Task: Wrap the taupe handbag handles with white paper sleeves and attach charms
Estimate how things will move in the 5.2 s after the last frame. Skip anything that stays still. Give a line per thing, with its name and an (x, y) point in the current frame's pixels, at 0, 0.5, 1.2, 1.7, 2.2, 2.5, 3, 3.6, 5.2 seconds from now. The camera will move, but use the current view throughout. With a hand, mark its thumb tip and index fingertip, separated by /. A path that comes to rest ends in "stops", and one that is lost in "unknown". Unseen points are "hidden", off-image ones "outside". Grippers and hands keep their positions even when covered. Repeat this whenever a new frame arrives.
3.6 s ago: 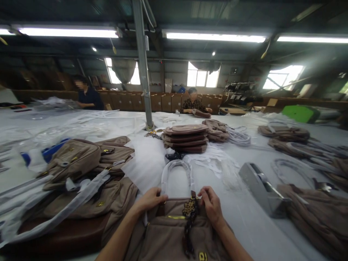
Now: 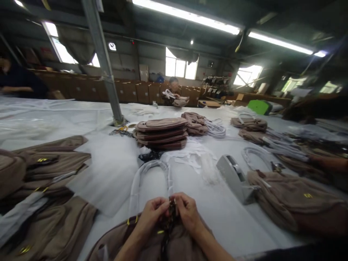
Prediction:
taupe handbag with white-wrapped handles: (150, 239) (150, 239) (150, 239) (150, 239) (172, 198) (163, 173) (163, 171) (142, 238) (158, 212)
gold and dark charm with braided tassel: (172, 210) (164, 223) (179, 228) (176, 225) stops
white paper tie strip: hidden hidden hidden hidden hidden hidden (190, 159) (159, 160) (160, 143)
left hand: (170, 201)/(167, 210) (157, 191)/(165, 203) (107, 189)/(110, 190) (159, 167)/(157, 157) (156, 157)/(157, 155) (157, 157)/(151, 161) (155, 148)/(151, 160) (165, 164)/(163, 164) (163, 137)/(162, 139)
right hand: (176, 194)/(171, 199) (176, 237)/(160, 222) (192, 242)/(179, 241) unknown

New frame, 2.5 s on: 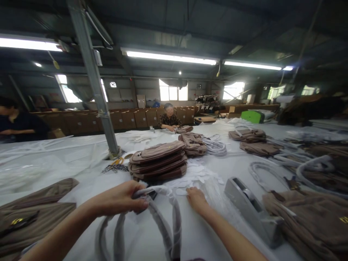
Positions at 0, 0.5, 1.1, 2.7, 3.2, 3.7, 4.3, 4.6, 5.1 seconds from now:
taupe handbag with white-wrapped handles: (155, 236) (153, 239) hidden outside outside outside outside outside outside
white paper tie strip: hidden (193, 188) (156, 200) (155, 179) (156, 176) (158, 178) (156, 177) (152, 173) (152, 169)
left hand: (150, 205)/(144, 210) (147, 193)/(143, 211) (156, 223)/(155, 219) (155, 177)/(155, 178) (155, 176)/(155, 177) (159, 182)/(158, 186) (158, 179)/(154, 183) (146, 164)/(147, 167) (140, 159)/(141, 158)
right hand: (190, 196)/(187, 195) (196, 180)/(193, 185) (149, 223)/(148, 225) (157, 187)/(156, 188) (154, 179)/(156, 189) (152, 180)/(154, 190) (154, 184)/(154, 183) (153, 193)/(153, 196) (153, 206)/(152, 180)

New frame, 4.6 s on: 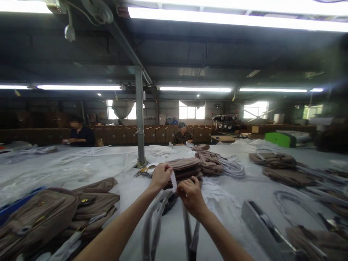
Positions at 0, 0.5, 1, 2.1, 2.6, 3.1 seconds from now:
taupe handbag with white-wrapped handles: (171, 236) outside outside outside outside outside
white paper tie strip: (173, 181) (173, 179) (171, 205) stops
left hand: (172, 170)/(173, 173) (168, 166)/(168, 166) outside outside outside outside
right hand: (177, 191)/(177, 193) (175, 204)/(176, 183) outside/(199, 246) outside outside outside

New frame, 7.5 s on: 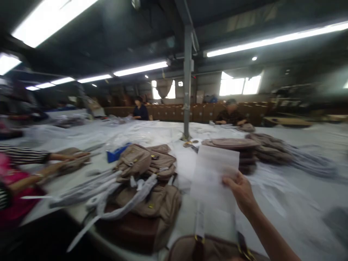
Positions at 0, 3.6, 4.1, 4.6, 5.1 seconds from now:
white translucent wrapping sheet: (215, 178) outside outside outside outside
left hand: (231, 240)/(234, 241) outside unknown
right hand: (222, 176)/(223, 171) outside outside outside outside

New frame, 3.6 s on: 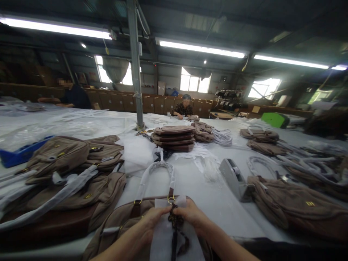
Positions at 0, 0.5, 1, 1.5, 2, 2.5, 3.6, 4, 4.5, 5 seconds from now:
gold and dark charm with braided tassel: (175, 220) (176, 219) (178, 219) (176, 218) (174, 221) (179, 224) (172, 224) (169, 222) (163, 224) hidden
white translucent wrapping sheet: (173, 233) (174, 232) (172, 235) (169, 233) (168, 238) hidden (168, 242) (165, 235) (162, 232) (169, 231)
right hand: (175, 212)/(169, 204) (176, 208)/(169, 203) (184, 213)/(179, 217) (182, 217)/(177, 218) (182, 219)/(178, 214) (186, 240)/(188, 245) (188, 214)/(186, 221) (175, 208)/(174, 218) (169, 209)/(174, 216) (170, 209)/(173, 217)

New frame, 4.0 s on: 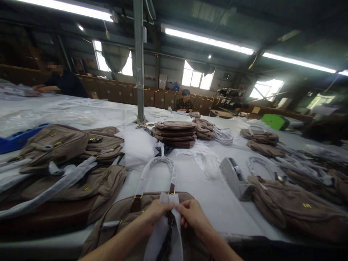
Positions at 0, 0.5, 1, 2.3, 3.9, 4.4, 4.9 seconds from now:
white translucent wrapping sheet: (166, 231) (163, 228) (170, 227) (170, 225) hidden (169, 217) (169, 220)
piece of clear tape: hidden hidden hidden hidden (249, 184) (246, 202) (174, 200)

